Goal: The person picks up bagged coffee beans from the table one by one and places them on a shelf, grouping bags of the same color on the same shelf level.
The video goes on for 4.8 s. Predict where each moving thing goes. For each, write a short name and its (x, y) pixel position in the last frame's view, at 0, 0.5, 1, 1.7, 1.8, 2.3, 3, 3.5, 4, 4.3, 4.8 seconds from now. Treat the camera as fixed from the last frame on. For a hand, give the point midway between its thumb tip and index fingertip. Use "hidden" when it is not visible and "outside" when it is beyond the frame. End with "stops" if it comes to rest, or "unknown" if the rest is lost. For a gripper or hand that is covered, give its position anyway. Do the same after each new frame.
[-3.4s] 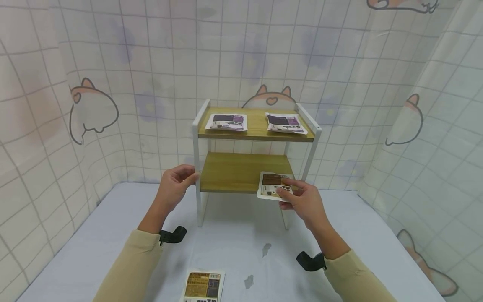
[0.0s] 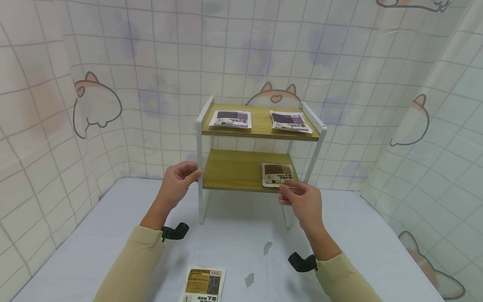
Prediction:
right hand: (279, 183) (278, 182) (275, 192) (253, 223) (250, 228) (231, 255) (218, 278) (213, 282) (211, 285) stops

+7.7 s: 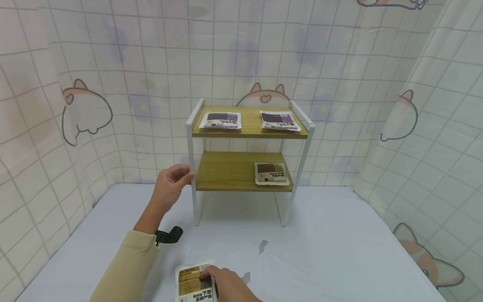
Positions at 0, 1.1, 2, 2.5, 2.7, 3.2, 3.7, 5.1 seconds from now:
white and yellow-brown coffee bag: (195, 288) (196, 288) (199, 287) (202, 288) (204, 289) (209, 287) (215, 282) (225, 254)
right hand: (201, 286) (200, 289) (205, 289) (208, 291) (210, 289) (216, 288) (221, 283) (232, 258)

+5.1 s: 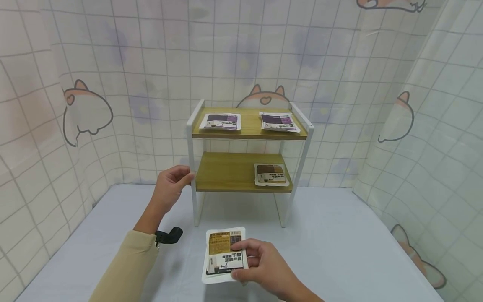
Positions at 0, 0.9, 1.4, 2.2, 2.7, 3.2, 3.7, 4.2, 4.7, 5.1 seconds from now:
white and yellow-brown coffee bag: (225, 254) (226, 239) (223, 232) (222, 211) (219, 203) (218, 198) (216, 195) (216, 192) (216, 189) (217, 186)
right hand: (231, 259) (232, 242) (230, 236) (227, 216) (225, 206) (224, 201) (223, 197) (222, 195) (222, 192) (222, 189)

